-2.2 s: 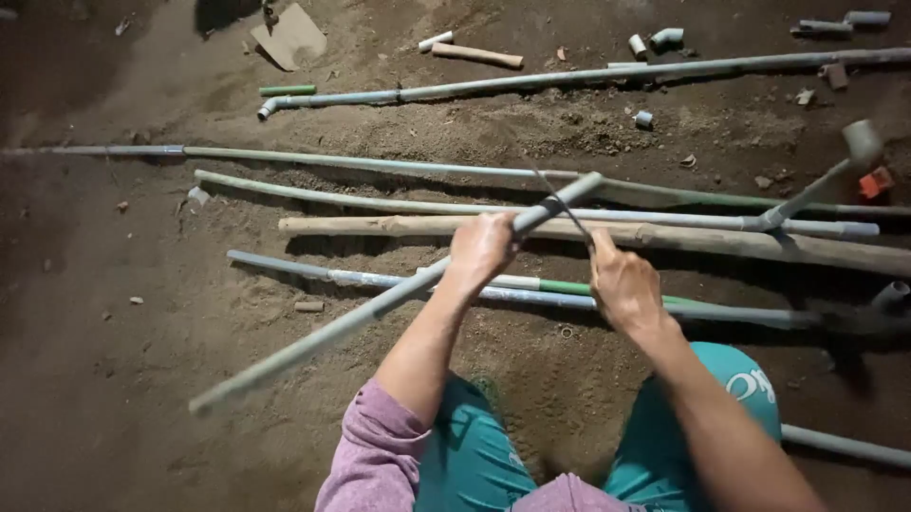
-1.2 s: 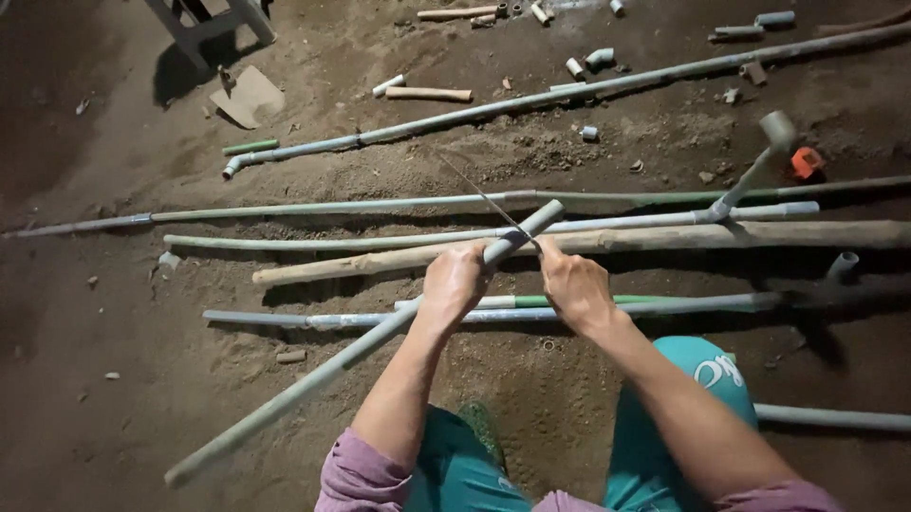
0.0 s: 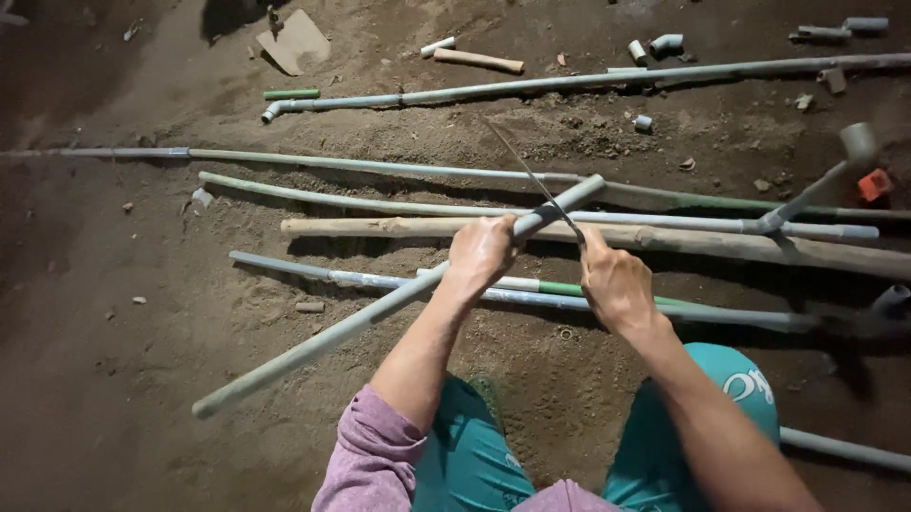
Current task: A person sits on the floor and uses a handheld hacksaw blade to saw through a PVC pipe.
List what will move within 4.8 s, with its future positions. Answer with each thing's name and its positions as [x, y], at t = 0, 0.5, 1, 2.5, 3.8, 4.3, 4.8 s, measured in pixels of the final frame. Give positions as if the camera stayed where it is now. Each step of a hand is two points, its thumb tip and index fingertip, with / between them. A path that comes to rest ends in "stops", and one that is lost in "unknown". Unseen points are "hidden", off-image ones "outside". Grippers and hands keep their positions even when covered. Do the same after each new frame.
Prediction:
gray PVC pipe: [400, 294] [403, 296] [414, 291] [441, 285] [425, 286] [416, 289] [429, 286]
hacksaw blade with handle: [541, 186] [544, 201] [544, 187] [553, 172] [552, 187] [547, 196] [540, 171]
left hand: [511, 247]/[511, 236] [507, 252]/[507, 234] [517, 254]/[515, 235] [530, 247]/[523, 239] [520, 244]/[517, 231] [519, 247]/[514, 234] [531, 254]/[524, 243]
right hand: [588, 251]/[585, 240] [598, 266]/[594, 253] [590, 249]/[589, 238] [610, 256]/[605, 244] [606, 263]/[603, 252] [598, 263]/[595, 254] [594, 250]/[589, 236]

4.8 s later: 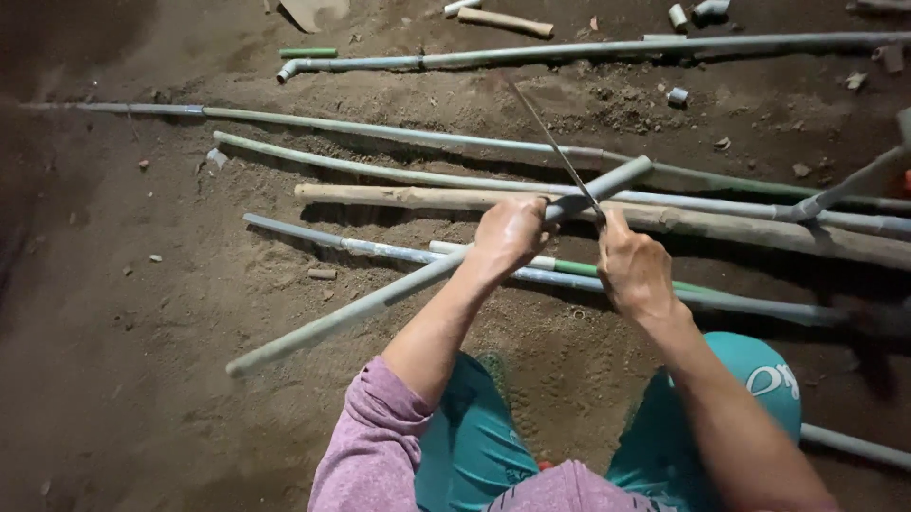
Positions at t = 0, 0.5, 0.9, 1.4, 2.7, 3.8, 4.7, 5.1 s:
hacksaw blade with handle: [559, 152] [561, 173] [550, 178] [567, 190] [554, 165] [553, 161] stops
right hand: [612, 236]/[607, 221] [606, 246]/[605, 236] [606, 255]/[605, 246] [608, 251]/[608, 239] [604, 248]/[598, 228] [606, 244]/[600, 220] [604, 243]/[601, 230] [605, 243]/[601, 237]

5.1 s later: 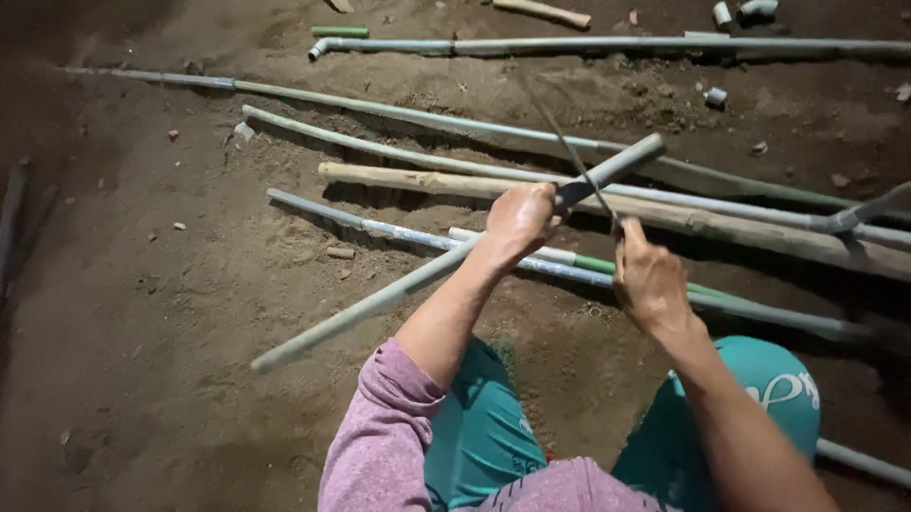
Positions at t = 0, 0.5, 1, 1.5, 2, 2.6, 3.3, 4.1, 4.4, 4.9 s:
gray PVC pipe: [458, 255] [475, 251] [484, 249] [473, 254] [471, 254] [469, 255] [468, 253] [445, 275] stops
hacksaw blade with handle: [574, 156] [625, 147] [605, 152] [601, 143] [596, 142] [599, 158] [599, 168] [584, 194] [565, 188] [567, 198]
left hand: [556, 222]/[548, 213] [567, 221]/[569, 208] [567, 224]/[561, 212] [567, 227]/[559, 217] [565, 231]/[558, 222] [560, 232]/[554, 219] [556, 229]/[546, 222] [537, 232]/[539, 219] [528, 232]/[530, 219] [525, 244]/[525, 235]
right hand: [627, 245]/[622, 238] [657, 243]/[637, 234] [645, 247]/[636, 239] [642, 242]/[631, 228] [638, 246]/[633, 230] [637, 251]/[632, 228] [633, 255]/[626, 244] [624, 266]/[613, 253] [612, 267]/[600, 248] [603, 268]/[593, 252]

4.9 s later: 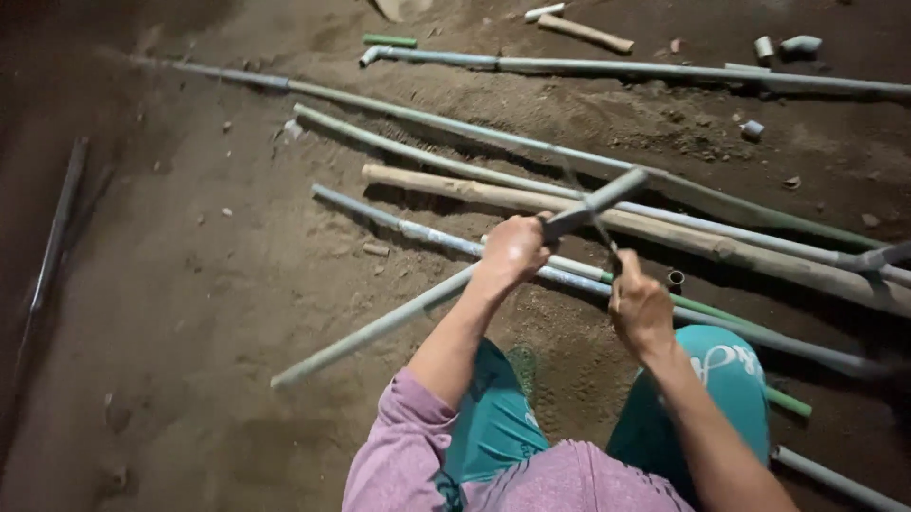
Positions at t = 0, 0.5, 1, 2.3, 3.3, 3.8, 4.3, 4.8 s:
gray PVC pipe: [461, 279] [479, 277] [491, 275] [476, 289] [486, 288] [475, 289] [482, 289] [487, 285]
hacksaw blade with handle: [591, 209] [631, 186] [613, 180] [612, 196] [622, 182] [622, 204] [623, 194] [619, 181]
left hand: [545, 252]/[546, 242] [559, 246]/[553, 235] [593, 230]/[582, 226] [595, 230]/[580, 229] [608, 245]/[586, 245] [602, 243]/[581, 241] [606, 255]/[581, 245] [590, 266]/[575, 253]
right hand: [621, 281]/[613, 264] [650, 284]/[640, 269] [654, 270]/[644, 254] [646, 279]/[641, 270] [644, 273]/[639, 245] [645, 290]/[637, 273] [647, 270]/[640, 251] [646, 275]/[640, 253]

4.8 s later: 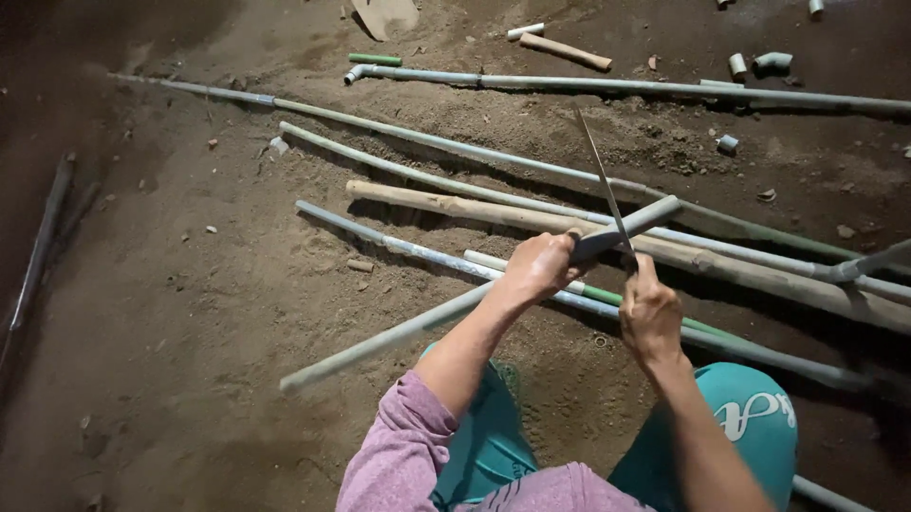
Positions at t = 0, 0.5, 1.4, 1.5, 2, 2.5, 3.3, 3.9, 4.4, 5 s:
gray PVC pipe: [481, 294] [471, 290] [476, 289] [483, 287] [473, 286] [470, 283] [469, 281] [488, 277] [479, 273] [477, 272]
hacksaw blade with handle: [608, 192] [609, 222] [611, 213] [611, 195] [612, 222] [615, 228] [610, 225] [611, 194] [614, 229] [612, 210]
left hand: [582, 275]/[567, 262] [567, 266]/[558, 257] [575, 270]/[567, 263] [579, 268]/[571, 263] [571, 263]/[564, 251] [569, 259]/[562, 249] [565, 258]/[561, 248] [580, 260]/[576, 253] [564, 254]/[564, 237] [568, 260]/[565, 249]
right hand: [636, 283]/[629, 262] [635, 299]/[623, 286] [639, 289]/[629, 278] [635, 283]/[631, 266] [637, 304]/[629, 290] [638, 305]/[629, 293] [636, 302]/[630, 288] [642, 291]/[637, 268] [639, 304]/[628, 290] [639, 289]/[634, 275]

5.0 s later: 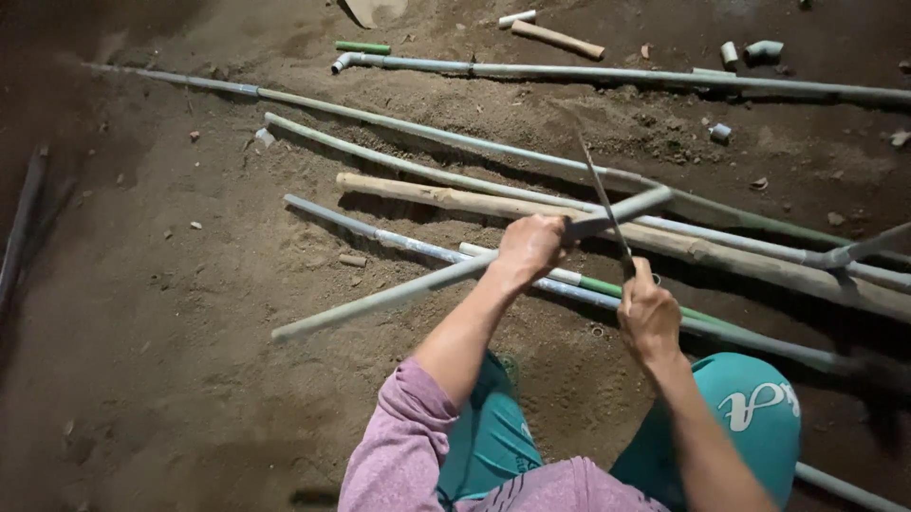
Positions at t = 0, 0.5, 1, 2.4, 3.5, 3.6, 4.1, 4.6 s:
hacksaw blade with handle: [606, 203] [610, 190] [609, 208] [613, 202] [614, 221] [614, 215] [619, 189] [621, 186]
left hand: [563, 254]/[560, 242] [573, 250]/[569, 236] [565, 247]/[568, 227] [571, 250]/[569, 242] [568, 250]/[568, 237] [566, 251]/[567, 239] [583, 254]/[582, 242] [584, 254]/[582, 242]
right hand: [633, 281]/[628, 268] [637, 281]/[634, 258] [637, 295]/[634, 269] [638, 286]/[630, 269] [636, 305]/[634, 281] [639, 292]/[634, 274] [639, 284]/[636, 260] [642, 283]/[642, 258]

